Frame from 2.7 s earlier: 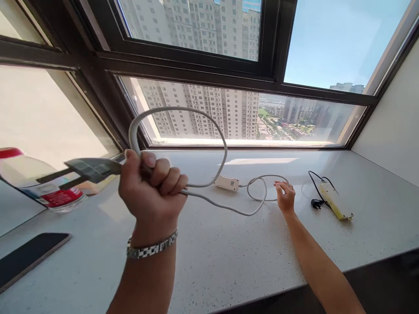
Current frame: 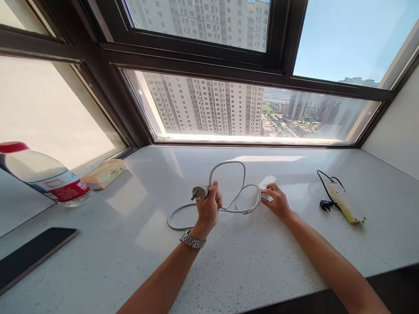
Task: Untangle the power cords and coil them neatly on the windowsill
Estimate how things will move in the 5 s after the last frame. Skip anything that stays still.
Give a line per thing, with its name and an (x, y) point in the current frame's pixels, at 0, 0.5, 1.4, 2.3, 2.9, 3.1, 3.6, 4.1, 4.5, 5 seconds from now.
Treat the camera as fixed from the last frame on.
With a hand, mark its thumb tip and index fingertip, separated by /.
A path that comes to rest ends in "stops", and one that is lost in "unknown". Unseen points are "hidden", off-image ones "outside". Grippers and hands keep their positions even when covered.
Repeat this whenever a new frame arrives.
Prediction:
white power strip with grey cord: (267, 183) (267, 184) (313, 189) (305, 194) (284, 211) (282, 212) (280, 230) (269, 253) (250, 277) (215, 247)
right hand: (261, 196)/(260, 193) (261, 199)/(263, 201) (309, 180)/(308, 182) (264, 184)/(265, 192) (249, 192)/(244, 195) (245, 196)/(232, 197) (240, 204)/(243, 187) (244, 210)/(236, 188) (260, 182)/(266, 186) (271, 161)/(276, 159)

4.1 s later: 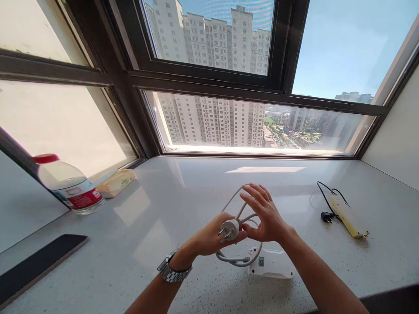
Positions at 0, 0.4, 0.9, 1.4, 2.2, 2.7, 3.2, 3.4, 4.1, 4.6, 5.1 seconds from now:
white power strip with grey cord: (270, 263) (252, 288) (219, 254) (244, 222) (262, 207) (260, 211) (247, 192) (239, 244) (167, 292) (264, 248) (285, 247)
left hand: (248, 238)/(234, 244) (229, 200)/(213, 214) (226, 147)/(210, 170) (190, 131)/(191, 157) (236, 182)/(236, 196) (233, 189)/(230, 206) (208, 174)/(210, 192) (216, 175)/(216, 195) (215, 143)/(212, 164) (112, 125)/(115, 149) (155, 139)/(145, 158)
right hand: (246, 219)/(239, 198) (262, 192)/(267, 196) (272, 172)/(277, 170) (242, 221)/(240, 221) (268, 193)/(270, 202) (277, 194)/(275, 200) (261, 214)/(261, 206) (273, 208)/(257, 204) (252, 226)/(251, 234) (275, 200)/(278, 208) (269, 203)/(273, 205)

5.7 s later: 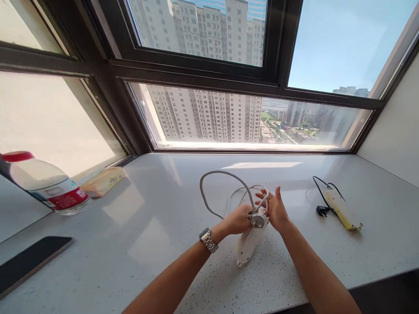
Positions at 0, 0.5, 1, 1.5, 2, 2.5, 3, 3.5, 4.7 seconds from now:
white power strip with grey cord: (249, 243) (254, 267) (255, 251) (257, 243) (222, 268) (220, 268) (213, 241) (241, 246) (308, 192)
left hand: (265, 221)/(253, 223) (265, 256)/(248, 254) (267, 220)/(264, 217) (273, 211)/(274, 201) (259, 237)/(259, 239) (246, 208)/(242, 214) (235, 205)/(227, 206) (253, 198)/(248, 204) (251, 219)/(248, 224)
right hand: (278, 185)/(262, 191) (254, 204)/(254, 198) (262, 196)/(263, 190) (267, 193)/(267, 192) (286, 182)/(288, 190) (290, 181)/(278, 183) (265, 197)/(262, 202) (229, 230)/(240, 202) (262, 211)/(274, 221)

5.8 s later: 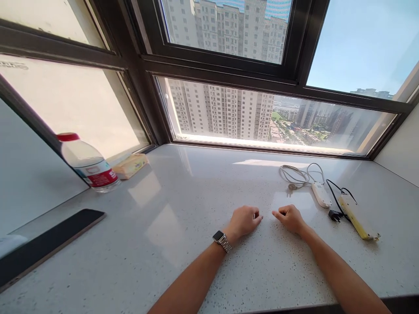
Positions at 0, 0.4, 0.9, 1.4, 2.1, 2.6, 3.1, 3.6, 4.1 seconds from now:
white power strip with grey cord: (321, 194) (321, 194) (321, 194) (321, 194) (322, 195) (337, 198) (336, 193) (336, 193) (340, 189)
yellow power strip with black cord: (359, 218) (359, 218) (359, 218) (359, 218) (359, 218) (362, 218) (361, 218) (367, 218) (366, 212)
right hand: (273, 212)/(287, 218) (274, 211)/(288, 216) (274, 210)/(286, 218) (274, 192)/(273, 186) (299, 184)/(296, 184) (313, 188)/(315, 184) (320, 207)/(323, 202) (332, 201)/(331, 198) (321, 191)/(318, 187)

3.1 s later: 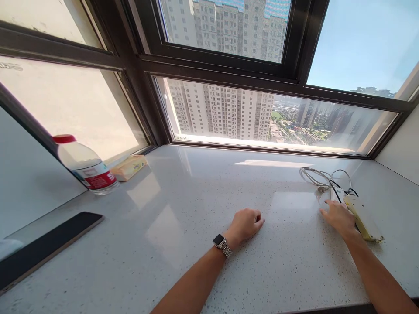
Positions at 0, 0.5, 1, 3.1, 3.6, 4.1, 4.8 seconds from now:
white power strip with grey cord: (336, 195) (336, 195) (341, 189) (316, 192) (356, 190) (362, 193) (365, 192)
yellow power strip with black cord: (363, 219) (368, 219) (367, 212) (348, 227) (387, 224) (387, 220) (382, 216)
right hand: (321, 208)/(324, 203) (333, 201)/(332, 198) (322, 191)/(319, 187) (292, 202)/(299, 209) (333, 195)/(338, 202) (326, 200)/(328, 195) (254, 216)/(258, 222)

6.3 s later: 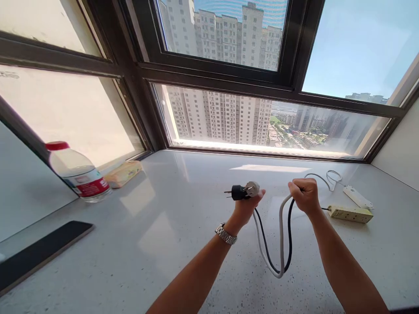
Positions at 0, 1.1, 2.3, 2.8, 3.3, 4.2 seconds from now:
white power strip with grey cord: (357, 198) (354, 196) (356, 197) (356, 197) (355, 199) (349, 201)
yellow power strip with black cord: (350, 215) (342, 213) (343, 214) (343, 214) (330, 211) (306, 207)
left hand: (264, 192)/(251, 200) (279, 189)/(264, 193) (286, 211)/(270, 211) (284, 202)/(262, 208) (204, 161)/(180, 181) (221, 173)/(210, 181)
right hand: (288, 184)/(306, 195) (270, 181)/(280, 195) (258, 194)/(270, 202) (259, 198)/(267, 209) (285, 205)/(293, 212) (275, 234)/(294, 234)

